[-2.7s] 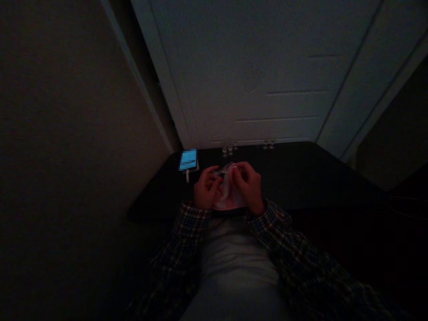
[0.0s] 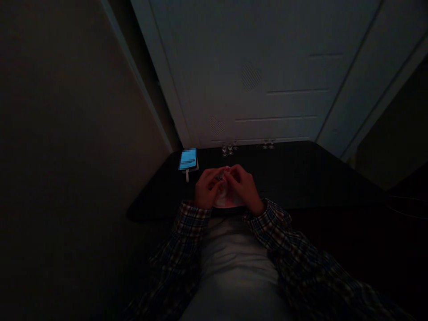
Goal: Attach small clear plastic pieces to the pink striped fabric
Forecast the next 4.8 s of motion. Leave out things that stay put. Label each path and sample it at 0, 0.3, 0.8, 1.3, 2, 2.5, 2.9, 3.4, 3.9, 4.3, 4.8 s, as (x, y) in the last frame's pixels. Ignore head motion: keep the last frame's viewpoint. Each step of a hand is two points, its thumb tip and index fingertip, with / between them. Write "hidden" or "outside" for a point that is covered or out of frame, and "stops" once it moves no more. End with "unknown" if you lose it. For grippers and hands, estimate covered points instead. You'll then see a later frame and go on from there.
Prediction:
left hand: (223, 181)/(225, 169) (221, 180)/(225, 168) (225, 183)/(219, 165) (227, 183)/(219, 167) (219, 180)/(218, 171) (214, 176)/(220, 173) (214, 177)/(220, 172) (217, 178)/(218, 171) (220, 179)/(218, 172) stops
right hand: (226, 174)/(228, 176) (225, 175)/(224, 175) (227, 174)/(226, 175) (228, 173)/(228, 176) (234, 169)/(232, 174) (235, 168)/(233, 172) (234, 168)/(232, 172) (235, 168)/(232, 168) (238, 169)/(232, 168) (237, 168)/(235, 164) (233, 171)/(235, 166)

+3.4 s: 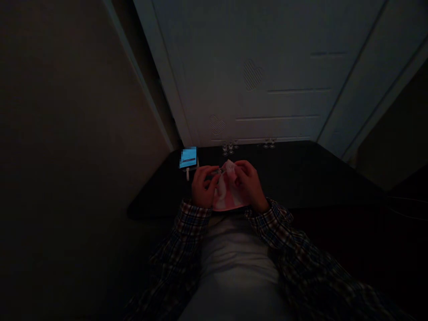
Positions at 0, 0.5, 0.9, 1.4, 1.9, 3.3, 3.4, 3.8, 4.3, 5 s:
left hand: (218, 176)/(219, 169) (221, 177)/(219, 170) (222, 178)/(219, 170) (223, 178)/(220, 171) (221, 177)/(218, 170) (224, 179)/(221, 171) (225, 180)/(221, 170) (226, 181)/(222, 170) (223, 177)/(223, 173) (228, 182)/(226, 172)

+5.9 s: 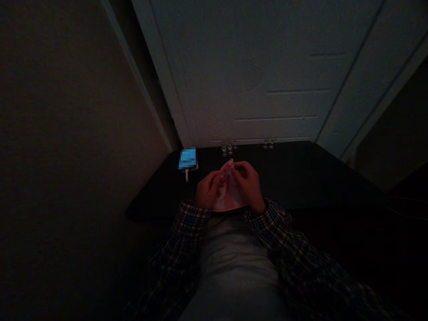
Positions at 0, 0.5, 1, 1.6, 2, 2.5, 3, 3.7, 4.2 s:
left hand: (220, 177)/(224, 174) (223, 179)/(224, 173) (224, 181)/(224, 172) (222, 181)/(223, 171) (222, 181)/(223, 172) (224, 182)/(225, 173) (226, 183)/(228, 174) (225, 181)/(225, 172) (223, 180)/(223, 172)

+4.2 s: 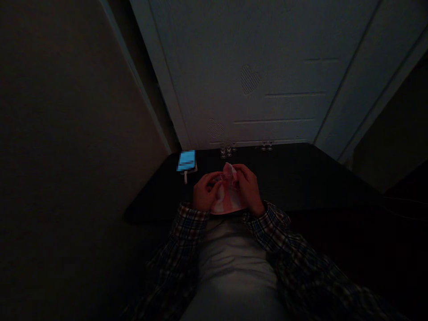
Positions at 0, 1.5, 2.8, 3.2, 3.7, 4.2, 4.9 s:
left hand: (222, 182)/(221, 174) (228, 186)/(229, 177) stops
right hand: (239, 171)/(231, 170) (236, 168)/(234, 178) stops

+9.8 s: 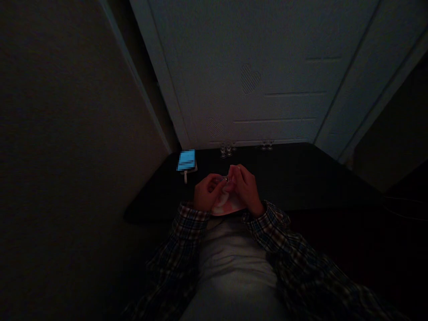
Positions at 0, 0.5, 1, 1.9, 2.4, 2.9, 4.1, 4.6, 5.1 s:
left hand: (225, 182)/(223, 180) (224, 182)/(219, 175) (223, 181)/(216, 175) (221, 181)/(214, 175) (221, 182)/(216, 174) (223, 183)/(217, 174) (221, 182)/(216, 173) (221, 183)/(216, 173) (223, 183)/(224, 173)
right hand: (236, 168)/(231, 178) (236, 168)/(230, 175) (236, 173)/(228, 172) (233, 173)/(229, 167) (229, 173)/(223, 169) (234, 171)/(227, 173) (229, 175)/(227, 171) (230, 174)/(227, 172) (227, 177)/(227, 170)

